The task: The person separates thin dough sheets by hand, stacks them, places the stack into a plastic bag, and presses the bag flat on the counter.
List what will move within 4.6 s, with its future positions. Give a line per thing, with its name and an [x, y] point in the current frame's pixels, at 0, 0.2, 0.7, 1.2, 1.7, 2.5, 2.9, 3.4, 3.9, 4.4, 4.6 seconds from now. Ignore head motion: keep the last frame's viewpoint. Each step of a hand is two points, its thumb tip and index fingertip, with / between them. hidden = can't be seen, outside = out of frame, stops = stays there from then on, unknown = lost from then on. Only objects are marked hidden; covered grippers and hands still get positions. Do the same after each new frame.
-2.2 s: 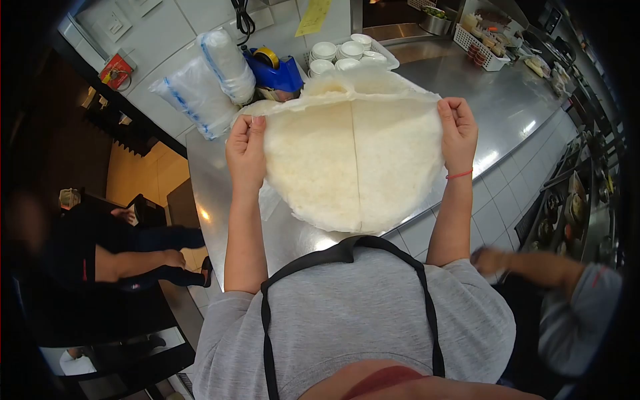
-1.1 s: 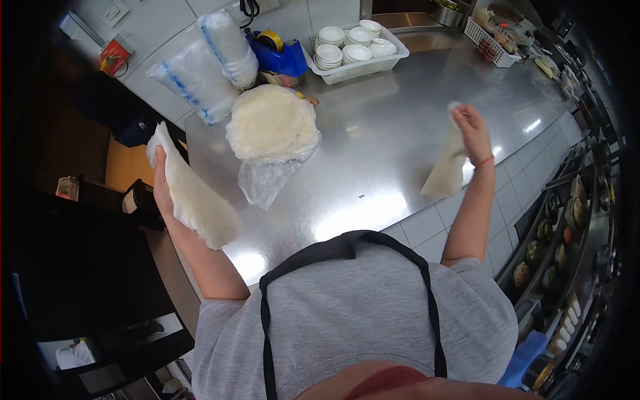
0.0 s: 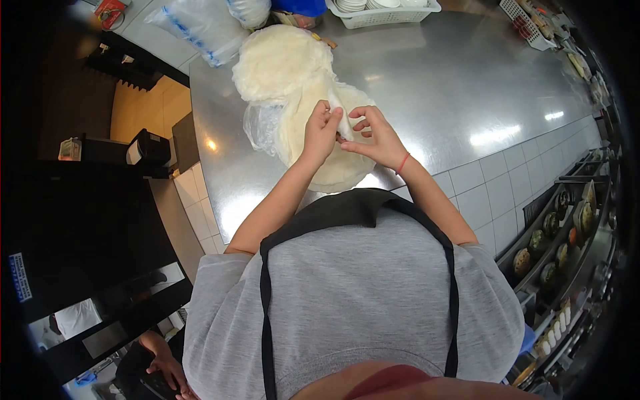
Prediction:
thin round dough sheet: [330, 108] [328, 109] [331, 114] [340, 116] [326, 114] [336, 113] [339, 123] [350, 100] [372, 131] [364, 135] [367, 119]
left hand: [339, 107]/[337, 110] [341, 114]/[337, 113] [349, 143]/[335, 123] [346, 139]/[336, 125] [345, 132]/[343, 136] [340, 123]/[340, 123] [321, 93]/[321, 102] [289, 78]/[294, 87] [354, 112]/[358, 112] [377, 95]/[359, 82] [351, 83]/[341, 84]
right hand: [345, 143]/[353, 117] [347, 141]/[354, 128] [351, 133]/[347, 131] [352, 139]/[357, 138] [348, 131]/[356, 134] [350, 108]/[353, 115] [351, 94]/[358, 106] [403, 71]/[394, 77] [387, 94]/[382, 97] [380, 102]/[381, 103] [401, 97]/[401, 102]

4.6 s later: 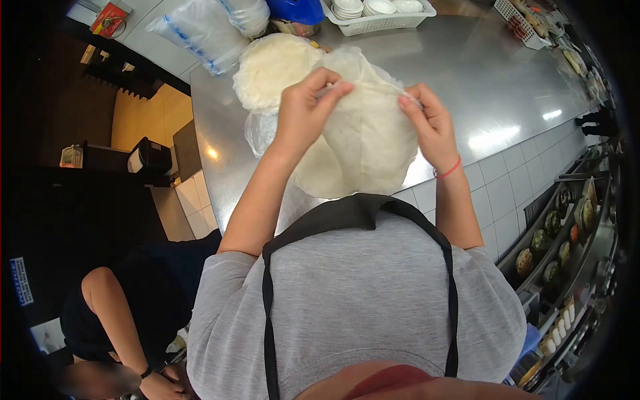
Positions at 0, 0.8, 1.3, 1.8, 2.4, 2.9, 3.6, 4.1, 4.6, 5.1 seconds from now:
thin round dough sheet: [367, 125] [384, 125] [374, 136] [378, 134] [376, 127] [398, 143] [395, 145] [417, 118] [462, 108] [441, 142]
thin round dough sheet: hidden hidden hidden hidden hidden hidden hidden [350, 121] [319, 141] [314, 63]
left hand: [351, 90]/[340, 91] [346, 86]/[340, 84] [373, 105]/[363, 102] [347, 115]/[330, 95] [345, 102]/[337, 104] [369, 113]/[366, 111] [373, 120]/[358, 100] [342, 107]/[337, 107] [288, 108]/[288, 108] [294, 21]/[299, 21]
right hand: [399, 102]/[399, 107] [394, 88]/[386, 90] [386, 111]/[393, 88] [397, 115]/[384, 101] [404, 101]/[404, 102] [416, 120]/[413, 109] [398, 117]/[392, 113] [451, 89]/[448, 90] [503, 88]/[500, 85] [420, 117]/[417, 113]

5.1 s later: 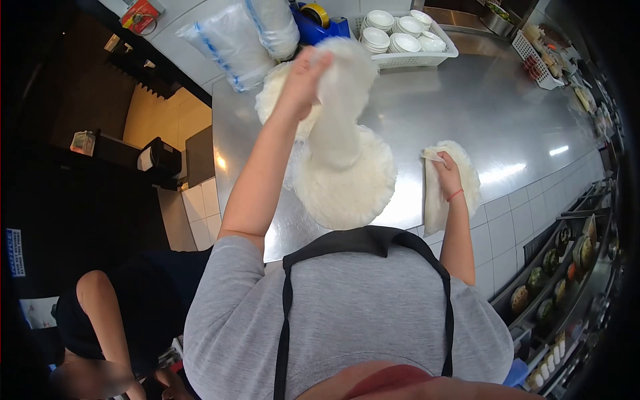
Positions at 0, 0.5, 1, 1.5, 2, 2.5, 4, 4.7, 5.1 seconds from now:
thin round dough sheet: [450, 185] [448, 184] [379, 143] [351, 164] [353, 158] [353, 155] [359, 176] [365, 180] [369, 184]
thin round dough sheet: [340, 100] [301, 96] [305, 100] stops
left hand: [328, 58]/[331, 57] [265, 98]/[262, 98] [290, 104]/[282, 100] [308, 156]/[321, 158] [365, 163]/[361, 164] [367, 170]/[363, 171] [354, 153]/[347, 147] [349, 152]/[350, 158] [360, 149]/[356, 151]
right hand: [433, 159]/[431, 156] [431, 158]/[429, 156] [416, 114]/[409, 107] [392, 153]/[393, 148] [376, 171]/[369, 167] [374, 160]/[375, 163] [381, 156]/[382, 151] [381, 152]/[379, 152] [385, 155]/[384, 155]

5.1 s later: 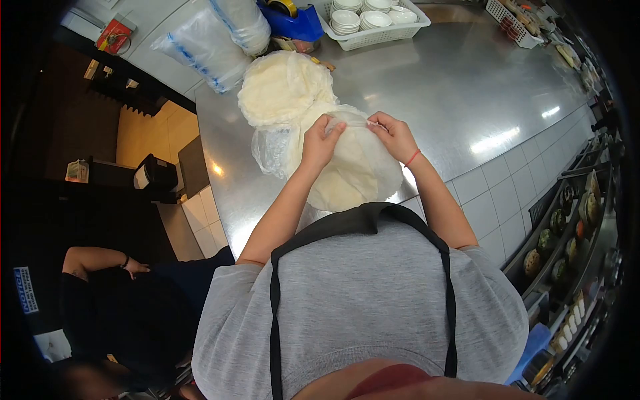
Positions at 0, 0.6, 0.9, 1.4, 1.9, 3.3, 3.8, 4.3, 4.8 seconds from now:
thin round dough sheet: [358, 158] [359, 153] [364, 158] [362, 138] [361, 134] [418, 107] [419, 135] [422, 150] [421, 151]
thin round dough sheet: hidden hidden hidden hidden hidden [312, 119] [276, 140] [256, 83] [280, 87]
left hand: [343, 124]/[340, 127] [335, 127]/[335, 133] [353, 118]/[352, 126] [338, 114]/[340, 125] [322, 113]/[332, 125] [255, 93]/[263, 109] [217, 109]/[226, 118] [232, 39]/[241, 41] [240, 92]/[245, 97]
right hand: [370, 127]/[369, 127] [371, 113]/[370, 121] [367, 120]/[367, 125] [379, 102]/[387, 115] [394, 120]/[395, 122] [459, 93]/[450, 93] [455, 109]/[449, 112] [444, 121]/[441, 125] [445, 119]/[442, 124]

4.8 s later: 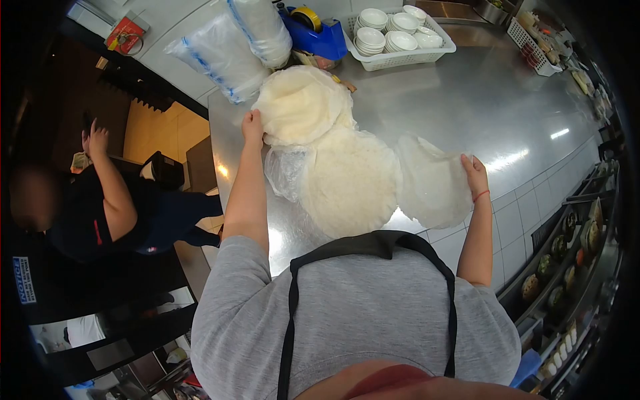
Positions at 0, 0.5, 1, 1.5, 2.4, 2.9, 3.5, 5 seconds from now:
thin round dough sheets: [351, 184] [351, 184] [351, 184] [351, 184] [351, 184] [351, 184] [360, 181] [389, 185]
thin round dough sheet: [435, 183] [429, 183] [421, 181] [325, 161] [292, 103] [301, 106] stops
left hand: [257, 107]/[261, 112] [293, 111]/[277, 94] [294, 72]/[298, 65] [281, 101]/[276, 96] [267, 107]/[260, 97] [268, 108]/[248, 94] [319, 192]/[314, 176] [357, 187]/[351, 175]
right hand: [463, 155]/[459, 158] [432, 149]/[431, 150] [404, 170]/[402, 166] [318, 143]/[321, 148] [314, 72]/[322, 74] [349, 107]/[359, 100] [398, 163]/[402, 163] [361, 198]/[375, 196]

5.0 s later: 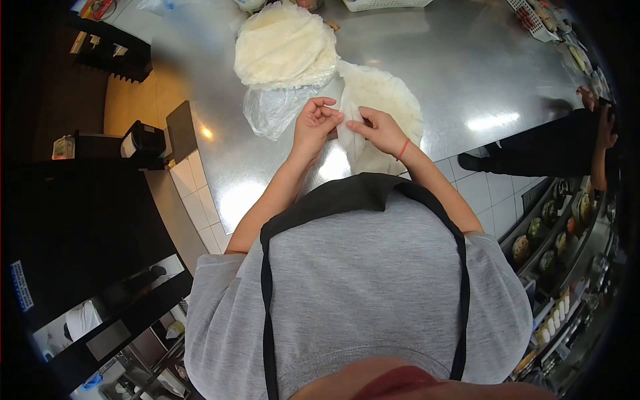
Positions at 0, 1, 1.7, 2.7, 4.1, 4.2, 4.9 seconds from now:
thin round dough sheets: [378, 115] [385, 122] [403, 91] [440, 111] [439, 107] [439, 100] [364, 119]
thin round dough sheet: hidden hidden [322, 83] [266, 133] [284, 42] stops
left hand: [342, 114]/[336, 103] [346, 110]/[347, 107] [280, 69]/[278, 85] [247, 82]/[255, 80] [295, 66]/[282, 45] [316, 65]/[302, 41] [319, 114]/[316, 104]
right hand: [347, 127]/[363, 126] [361, 107]/[367, 108] [434, 77]/[433, 76] [470, 111]/[473, 116] [466, 103]/[468, 103] [452, 79]/[451, 73] [408, 103]/[410, 99]

